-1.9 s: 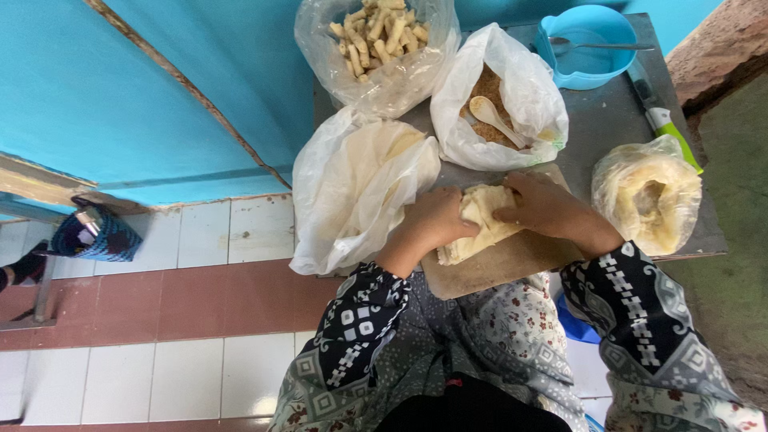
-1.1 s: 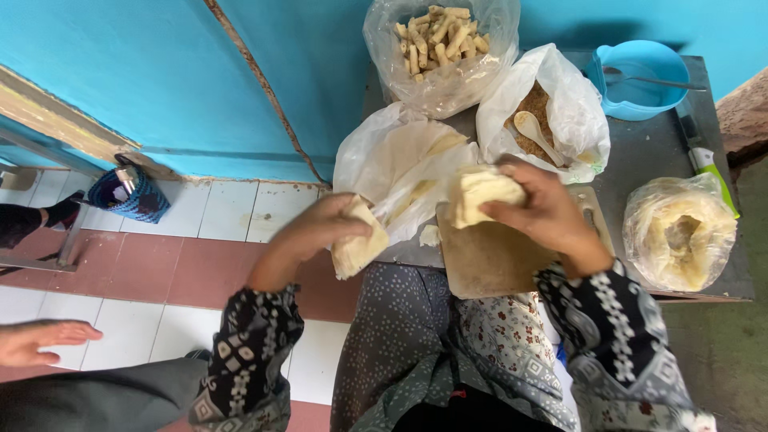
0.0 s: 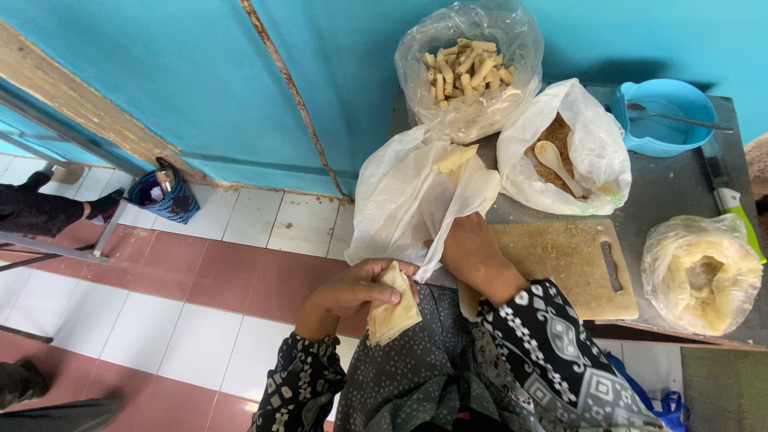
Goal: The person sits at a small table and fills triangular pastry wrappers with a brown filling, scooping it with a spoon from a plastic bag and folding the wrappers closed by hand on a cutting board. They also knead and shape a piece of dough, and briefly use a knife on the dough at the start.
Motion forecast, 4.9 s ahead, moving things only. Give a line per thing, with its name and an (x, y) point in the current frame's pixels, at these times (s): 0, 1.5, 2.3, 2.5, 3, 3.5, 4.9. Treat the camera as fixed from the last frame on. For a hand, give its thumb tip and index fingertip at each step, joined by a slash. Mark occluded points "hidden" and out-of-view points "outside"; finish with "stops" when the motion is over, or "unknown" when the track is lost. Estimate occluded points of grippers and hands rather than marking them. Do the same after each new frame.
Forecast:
knife with green and white handle: (724, 194) (724, 194) outside (762, 277) (554, 294) outside (721, 208)
triangular stack of pastry wrappers: (392, 307) (513, 244) (513, 241) (513, 241) (513, 241) (513, 241) (520, 227)
left hand: (395, 298)/(417, 275) (515, 229)/(525, 200) (505, 293)/(508, 285) (511, 297)/(515, 287) (539, 324)/(540, 312) (506, 284)/(504, 263) (433, 246)/(430, 236)
right hand: (429, 241)/(436, 220) (756, 294)/(756, 294) outside (758, 332)/outside (547, 346)/(572, 328) (761, 318)/outside (539, 235)/(535, 215)

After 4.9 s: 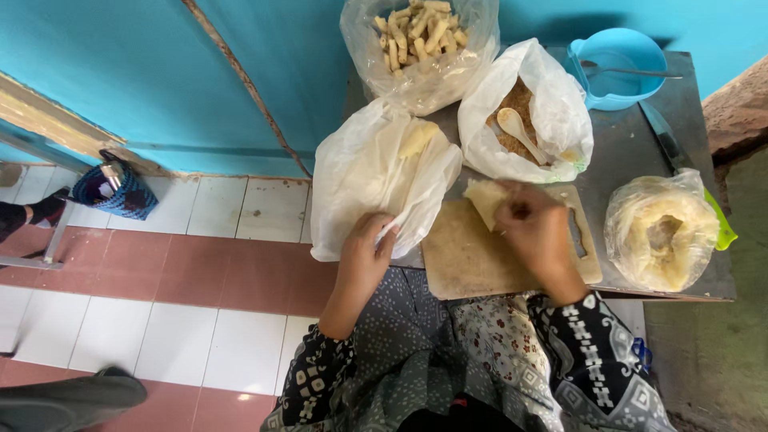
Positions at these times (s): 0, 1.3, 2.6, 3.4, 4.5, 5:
triangular stack of pastry wrappers: (486, 200) (399, 204) stops
single pastry wrapper: hidden (426, 205) (435, 220) (448, 241) (502, 248) (502, 248)
left hand: (398, 227)/(394, 217) (419, 221)/(423, 210) (395, 238)/(397, 232) (439, 261)/(434, 239) (515, 241)/(514, 216) (479, 248)/(480, 220)
right hand: (505, 207)/(501, 187) (438, 230)/(436, 217) (464, 219)/(458, 216) (462, 257)/(467, 254) (665, 264)/(642, 243) (697, 254)/(675, 238)

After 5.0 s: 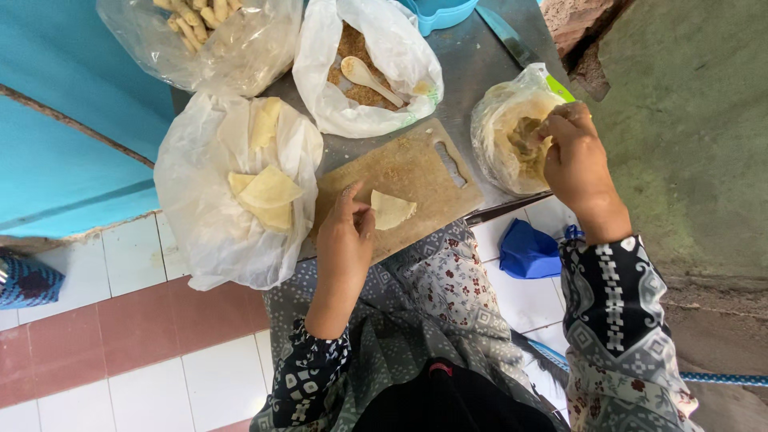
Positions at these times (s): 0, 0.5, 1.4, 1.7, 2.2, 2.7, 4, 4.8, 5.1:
cream plastic spoon: (368, 80) (368, 80) (368, 80) (369, 78) (378, 76) (388, 73) (425, 189) (393, 214) (399, 204)
left hand: (370, 212)/(359, 184) (365, 221)/(347, 192) (359, 216)/(351, 205) (363, 218)/(354, 218) (365, 216)/(357, 216) (364, 213)/(359, 213) (363, 219)/(359, 213) (364, 218)/(357, 203) (370, 218)/(361, 201)
right hand: (561, 144)/(538, 136) (400, 216)/(374, 200) (416, 176)/(399, 152) (392, 99)/(401, 92) (413, 70)/(410, 69) (412, 74)/(408, 66) (469, 179)/(461, 177) (428, 264)/(408, 242) (416, 221)/(420, 225)

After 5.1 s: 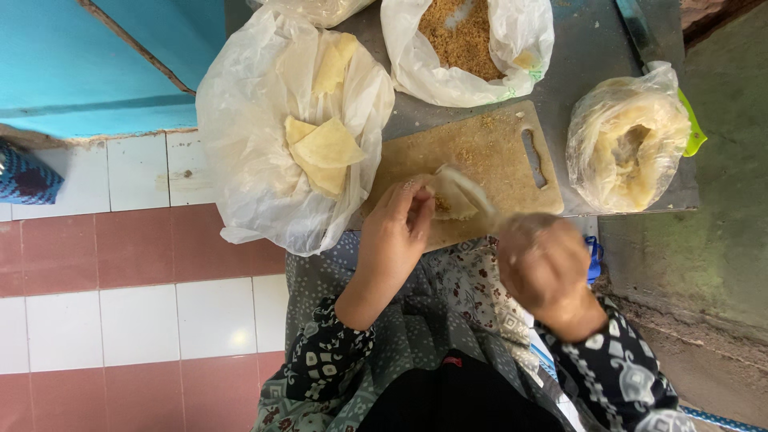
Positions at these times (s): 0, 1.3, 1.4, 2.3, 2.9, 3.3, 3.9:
cream plastic spoon: (472, 194) (479, 27) stops
single pastry wrapper: (451, 199) (440, 189) (440, 189) (445, 190) (440, 188) (440, 188) (442, 182)
left hand: (430, 202)/(425, 180) (431, 206)/(428, 192) (433, 208)/(432, 196) (430, 208)/(425, 199) (430, 210)/(428, 199) (430, 192)/(422, 189) (431, 205)/(431, 187)
right hand: (497, 221)/(509, 230) (446, 203)/(453, 192) (447, 204)/(452, 191) (453, 213)/(456, 202) (454, 216)/(450, 194) (449, 200)/(458, 193) (442, 207)/(453, 191)

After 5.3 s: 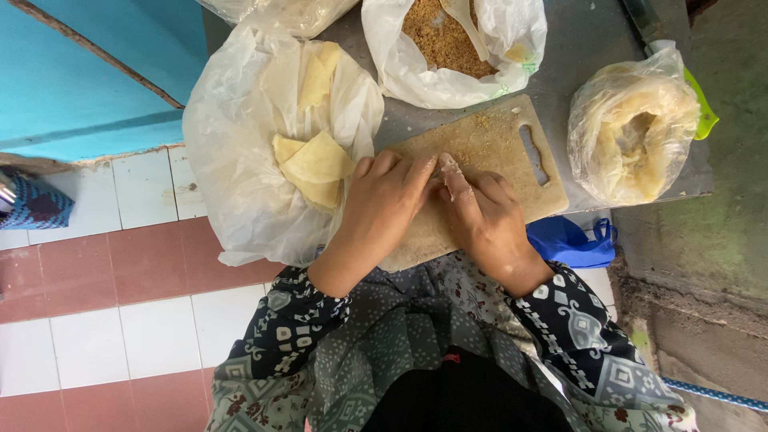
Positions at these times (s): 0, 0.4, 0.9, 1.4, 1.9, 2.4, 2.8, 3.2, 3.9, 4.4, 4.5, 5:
single pastry wrapper: (437, 180) (435, 174) (380, 110) hidden hidden hidden hidden hidden hidden hidden hidden hidden
single pastry wrapper: hidden hidden hidden (343, 157) (332, 177) (398, 174) (408, 174) (480, 149) (441, 179) stops
pastry wrapper patch piece: hidden hidden hidden hidden hidden hidden (399, 194) (350, 198) (451, 227) (453, 201) (452, 199) (443, 222)
left hand: (431, 186)/(432, 154) (358, 175)/(341, 164) (296, 176)/(280, 158) (299, 173)/(287, 154) (298, 184)/(283, 161) (389, 198)/(382, 185) (382, 196)/(385, 185) (321, 190)/(332, 180) (447, 244)/(436, 212) (434, 202)/(425, 177) (434, 198)/(425, 170) (437, 231)/(402, 171)
right hand: (444, 195)/(448, 167) (447, 186)/(445, 146) (379, 114)/(376, 61) (311, 53)/outside (328, 172)/(333, 115) (407, 194)/(427, 134) (432, 173)/(431, 136) (490, 164)/(529, 122) (462, 245)/(493, 185) (471, 192)/(489, 137) (468, 191)/(486, 137) (443, 224)/(469, 143)

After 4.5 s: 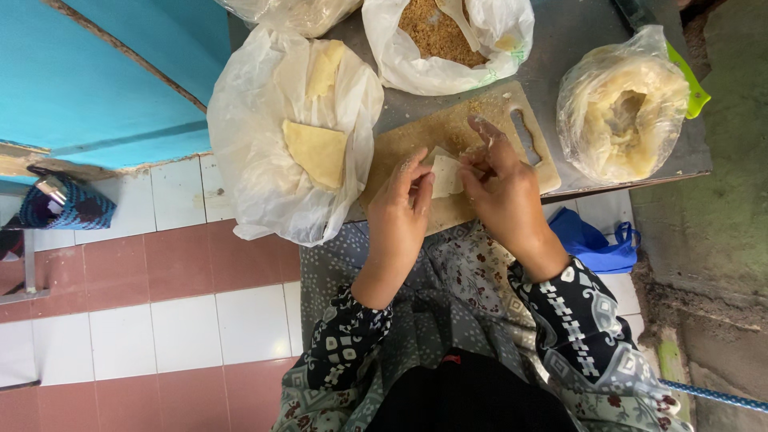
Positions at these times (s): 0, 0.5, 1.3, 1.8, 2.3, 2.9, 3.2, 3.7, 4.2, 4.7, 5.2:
pastry wrapper patch piece: (446, 179) (437, 199) (460, 183) (443, 201) (443, 182) (439, 180) (435, 180) (440, 183) (445, 179) (437, 181) (448, 178)
left hand: (430, 179)/(421, 153) (431, 208)/(399, 153) (372, 178)/(360, 141) (428, 200)/(427, 199) (428, 178)/(418, 176) (416, 201)/(419, 173) (403, 184)/(396, 163) (422, 179)/(410, 178) (426, 180)/(414, 177) (419, 178)/(406, 178) (429, 178)/(418, 160)
right hand: (462, 171)/(477, 119) (437, 200)/(460, 124) (449, 192)/(474, 118) (455, 203)/(457, 139) (466, 169)/(467, 123) (627, 139)/(606, 117) (662, 130)/(636, 126) (470, 176)/(436, 153) (498, 161)/(468, 130) (641, 142)/(610, 116) (502, 170)/(476, 154)

